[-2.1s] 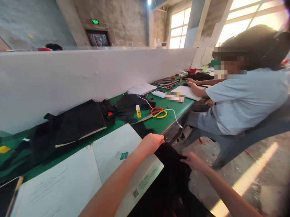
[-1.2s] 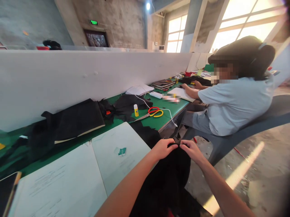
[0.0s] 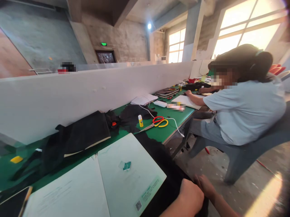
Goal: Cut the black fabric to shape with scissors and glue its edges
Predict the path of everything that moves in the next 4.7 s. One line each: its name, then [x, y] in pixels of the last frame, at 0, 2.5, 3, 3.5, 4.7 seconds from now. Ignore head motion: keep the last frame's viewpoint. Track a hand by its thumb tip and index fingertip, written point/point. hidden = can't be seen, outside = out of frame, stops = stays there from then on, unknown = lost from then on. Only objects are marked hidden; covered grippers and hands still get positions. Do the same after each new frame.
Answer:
large black fabric sheet: [171, 174] hidden [165, 167] [157, 157] [146, 144]

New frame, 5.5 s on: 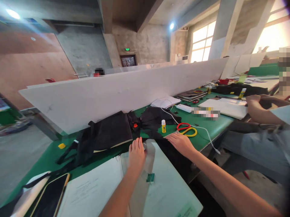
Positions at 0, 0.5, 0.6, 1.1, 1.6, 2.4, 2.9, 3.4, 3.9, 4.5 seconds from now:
large black fabric sheet: [178, 160] [175, 161] [176, 162] [184, 165] [204, 185] [211, 198] [209, 199] [206, 194] [201, 190] [197, 184]
left hand: [144, 149]/[142, 139] [134, 153]/[138, 149] [134, 154]/[138, 150] [135, 156]/[142, 148] [137, 155]/[143, 149] [201, 179]/[195, 172] [197, 177]/[196, 179] [193, 171]/[192, 174] [196, 179]/[192, 178] [191, 178]/[190, 178]
right hand: [170, 140]/[166, 140] [169, 136]/[167, 134] [171, 137]/[170, 131] [188, 171]/[187, 166] [207, 167]/[209, 169] [203, 165]/[198, 162] [200, 156]/[198, 161] [195, 148]/[195, 153] [203, 141]/[198, 134] [192, 132]/[186, 128]

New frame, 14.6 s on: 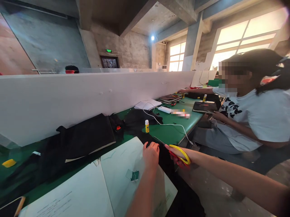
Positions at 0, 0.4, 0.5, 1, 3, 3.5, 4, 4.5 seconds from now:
large black fabric sheet: [167, 164] [166, 161] [165, 160] [166, 161] hidden [149, 148] [150, 155] [151, 154]
red and yellow handled scissors: [176, 154] [173, 140] [172, 137] [166, 135] stops
left hand: [157, 146]/[160, 146] [156, 147]/[158, 148] [156, 148]/[158, 148] [158, 147]/[158, 146] [123, 161]/[122, 153] [121, 164]/[121, 155] [106, 154]/[104, 152] [106, 155]/[108, 150]
right hand: [166, 144]/[172, 157] [170, 143]/[177, 146] [172, 142]/[177, 143] [165, 138]/[165, 137] unknown

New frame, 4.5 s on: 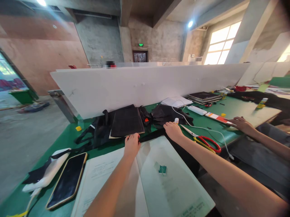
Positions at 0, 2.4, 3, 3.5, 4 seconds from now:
large black fabric sheet: [185, 155] [159, 160] stops
smartphone in yellowish case: [68, 180] [48, 181] [45, 184] [45, 185] [43, 188]
left hand: [138, 142]/[140, 138] [47, 200]/[22, 207] [49, 200]/[22, 211] [51, 199]/[25, 210] [53, 198]/[27, 209]
right hand: [167, 129]/[166, 130] [62, 165]/[59, 166] [60, 168]/[54, 171] [55, 170]/[47, 174] [39, 168]/[49, 166]

